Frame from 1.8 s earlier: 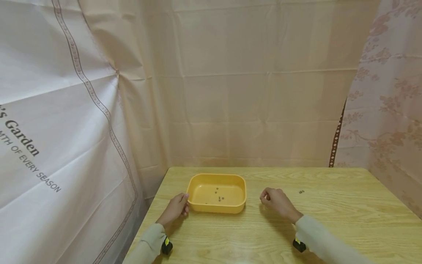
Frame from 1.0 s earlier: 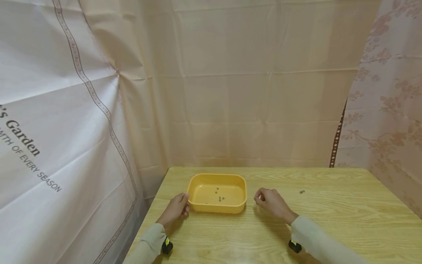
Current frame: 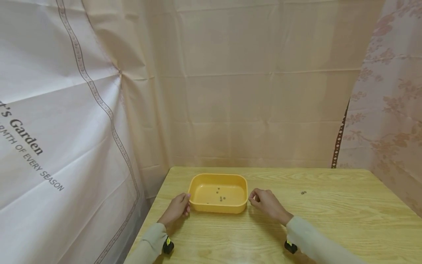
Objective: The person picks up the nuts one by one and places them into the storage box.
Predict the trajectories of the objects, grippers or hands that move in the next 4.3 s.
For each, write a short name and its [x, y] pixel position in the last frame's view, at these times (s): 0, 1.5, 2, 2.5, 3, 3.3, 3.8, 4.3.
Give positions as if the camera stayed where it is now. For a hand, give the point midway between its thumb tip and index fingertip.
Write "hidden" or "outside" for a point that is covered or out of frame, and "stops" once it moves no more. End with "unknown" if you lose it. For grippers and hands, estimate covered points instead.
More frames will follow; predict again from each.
small metal nut: [249, 199] [214, 203] hidden hidden hidden hidden hidden hidden
right hand: [250, 200] [247, 199] [252, 198] [260, 197] [270, 196] [276, 195] [286, 195] [295, 195]

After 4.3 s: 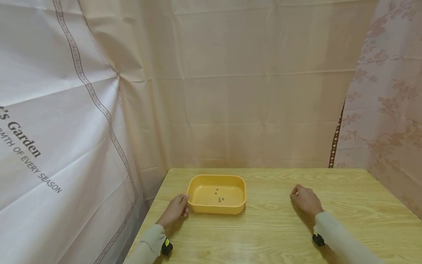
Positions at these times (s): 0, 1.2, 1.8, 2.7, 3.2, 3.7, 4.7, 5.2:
right hand: [292, 195] [295, 195] [300, 194] [302, 200] [302, 201] [303, 201] [296, 201] [289, 199]

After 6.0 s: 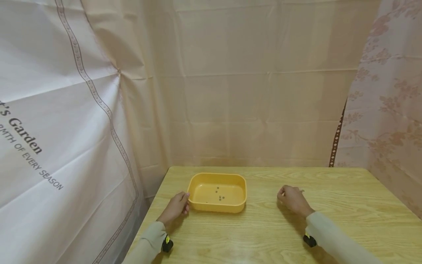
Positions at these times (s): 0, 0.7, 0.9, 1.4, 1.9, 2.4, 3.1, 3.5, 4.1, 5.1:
small metal nut: [278, 197] [271, 196] [269, 197] [265, 196] [260, 197] [254, 197] [249, 197] [247, 196] [245, 195] [217, 199]
right hand: [281, 196] [273, 194] [271, 194] [266, 195] [261, 196] [254, 197] [249, 198] [247, 197] stops

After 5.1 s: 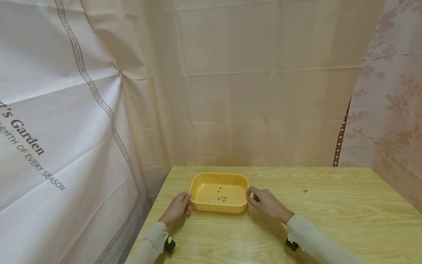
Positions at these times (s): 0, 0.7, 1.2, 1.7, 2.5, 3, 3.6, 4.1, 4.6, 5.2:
small metal nut: [305, 191] [305, 191] [305, 191] hidden hidden hidden hidden hidden [299, 196] [289, 197]
right hand: [247, 198] [258, 196] [269, 195] [282, 194] [299, 191] [305, 191] [307, 194] [308, 196] [302, 196] [290, 197]

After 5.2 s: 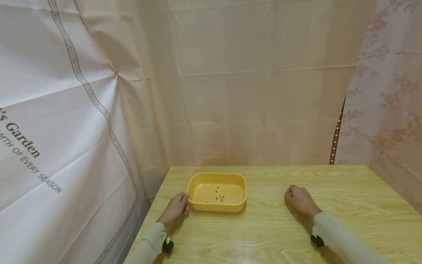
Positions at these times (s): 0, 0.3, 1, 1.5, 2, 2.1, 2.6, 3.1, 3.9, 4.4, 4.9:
small metal nut: [286, 196] [281, 196] [273, 196] [269, 197] [264, 198] [263, 197] [259, 198] [254, 198] [248, 199] [245, 198] [243, 198]
right hand: [287, 195] [282, 195] [274, 196] [270, 197] [265, 197] [264, 197] [260, 198] [254, 198] [248, 199] [244, 199] [242, 200]

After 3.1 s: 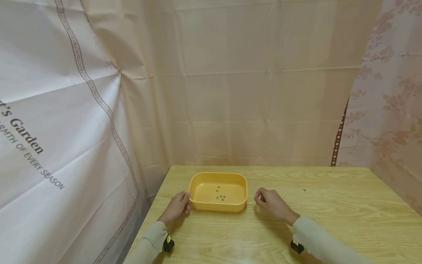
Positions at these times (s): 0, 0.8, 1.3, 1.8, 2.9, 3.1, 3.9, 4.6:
small metal nut: [255, 199] [249, 199] [246, 198] [244, 198] [226, 187] stops
right hand: [256, 199] [249, 199] [245, 199] [244, 200] [256, 196] [261, 195] [284, 193] [302, 193]

